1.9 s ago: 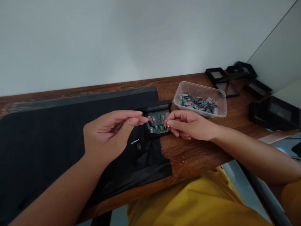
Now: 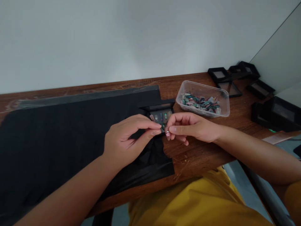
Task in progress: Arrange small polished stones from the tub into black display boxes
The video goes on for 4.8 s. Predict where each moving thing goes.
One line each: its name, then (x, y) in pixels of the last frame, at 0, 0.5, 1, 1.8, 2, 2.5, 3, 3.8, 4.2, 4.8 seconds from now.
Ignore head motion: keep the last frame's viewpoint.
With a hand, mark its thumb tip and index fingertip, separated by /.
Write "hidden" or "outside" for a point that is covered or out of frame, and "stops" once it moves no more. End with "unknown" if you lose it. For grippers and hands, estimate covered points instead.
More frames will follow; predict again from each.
pink patterned stone: (168, 134) (167, 135) (167, 135) (166, 136) (167, 138) (167, 140) (166, 137) (163, 129) (159, 125) (162, 131)
left hand: (159, 128)/(161, 130) (161, 130)/(166, 133) (163, 132)/(166, 134) (165, 136)/(166, 134) (165, 137)/(164, 135) (166, 138)/(162, 137) (166, 138)/(162, 133) (165, 136)/(163, 114) (163, 131)/(160, 114) (166, 136)/(164, 118)
right hand: (165, 131)/(169, 133) (164, 133)/(168, 137) (164, 133)/(168, 137) (165, 136)/(167, 137) (165, 137)/(168, 138) (166, 139)/(168, 141) (166, 137)/(169, 137) (165, 128)/(167, 128) (164, 139)/(161, 120) (164, 139)/(157, 129)

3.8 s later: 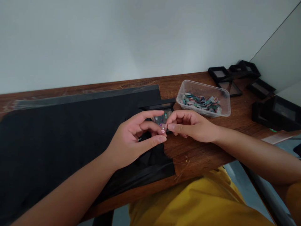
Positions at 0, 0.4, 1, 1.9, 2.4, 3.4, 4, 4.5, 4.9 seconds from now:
pink patterned stone: (163, 129) (159, 125) (162, 132) (169, 126) (173, 120) (177, 123) (182, 122) (180, 125) (180, 124)
left hand: (165, 136)/(163, 114) (164, 132)/(160, 114) (166, 136)/(164, 118) (149, 127)/(150, 118) (148, 126)/(150, 125) (149, 129)/(141, 138) (150, 129)/(144, 137) stops
right hand: (165, 128)/(167, 129) (164, 139)/(161, 120) (165, 139)/(157, 130) (168, 137)/(161, 123) (176, 127)/(170, 118) (178, 131)/(174, 118) (185, 124)/(181, 120) (184, 123)/(183, 123) (184, 123)/(184, 124)

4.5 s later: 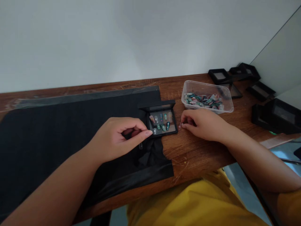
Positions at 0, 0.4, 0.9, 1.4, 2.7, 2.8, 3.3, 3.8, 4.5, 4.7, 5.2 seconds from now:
pink patterned stone: (180, 126) (180, 126) (179, 125) (179, 126) (168, 142) (168, 141) (163, 131) (163, 134) (174, 126) stops
left hand: (149, 130)/(145, 136) (150, 129)/(145, 137) (150, 130)/(137, 142) (150, 131)/(139, 141) (168, 143)/(166, 146) (169, 143)/(166, 147) (165, 135)/(163, 139) (167, 137)/(163, 144) (155, 131)/(152, 129) (156, 131)/(154, 131) (154, 131)/(152, 132)
right hand: (184, 124)/(183, 125) (183, 124)/(184, 125) (179, 127)/(179, 123) (182, 128)/(177, 124) (169, 141)/(167, 144) (169, 140)/(165, 141) (166, 142)/(159, 132) (165, 143)/(157, 133) (174, 133)/(171, 125) stops

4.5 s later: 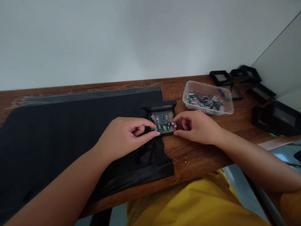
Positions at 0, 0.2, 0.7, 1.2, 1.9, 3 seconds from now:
left hand: (156, 130)/(153, 129) (157, 130)/(155, 130) (155, 130)/(154, 131) (155, 130)/(154, 129) (156, 131)/(158, 128) (161, 130)/(164, 126)
right hand: (175, 133)/(172, 124) (174, 133)/(171, 125) (173, 133)/(171, 124) (173, 130)/(170, 122) (173, 129)/(169, 122) (170, 132)/(167, 130)

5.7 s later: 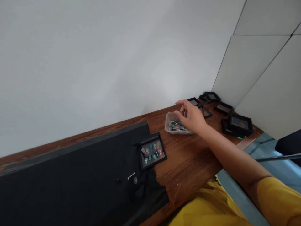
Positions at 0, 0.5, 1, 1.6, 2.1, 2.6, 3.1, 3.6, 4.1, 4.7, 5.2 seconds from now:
right hand: (176, 114)/(175, 107) (172, 131)/(170, 127) (172, 127)/(172, 127) (156, 131)/(160, 129) (170, 121)/(171, 122) (173, 125)/(173, 126) (172, 126)/(172, 127) (171, 127)/(172, 127) stops

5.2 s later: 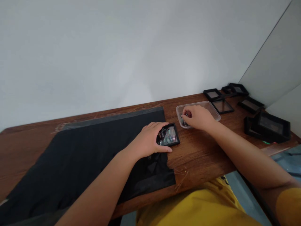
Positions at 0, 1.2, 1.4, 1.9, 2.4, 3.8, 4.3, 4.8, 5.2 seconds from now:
black hinged display box: (167, 136) (163, 130) (156, 123) (155, 124) (127, 116) hidden (68, 125) (62, 137) (66, 134)
left hand: (170, 149)/(169, 124) (167, 141)/(162, 117) (161, 133)/(154, 109) (161, 133)/(160, 121) (136, 118)/(129, 109) unknown
right hand: (183, 116)/(184, 118) (182, 117)/(184, 117) (182, 117)/(183, 118) (182, 117)/(183, 118) (182, 117)/(184, 118) (183, 116)/(187, 117) (192, 113)/(189, 110) (215, 93)/(211, 89) (202, 106)/(197, 105)

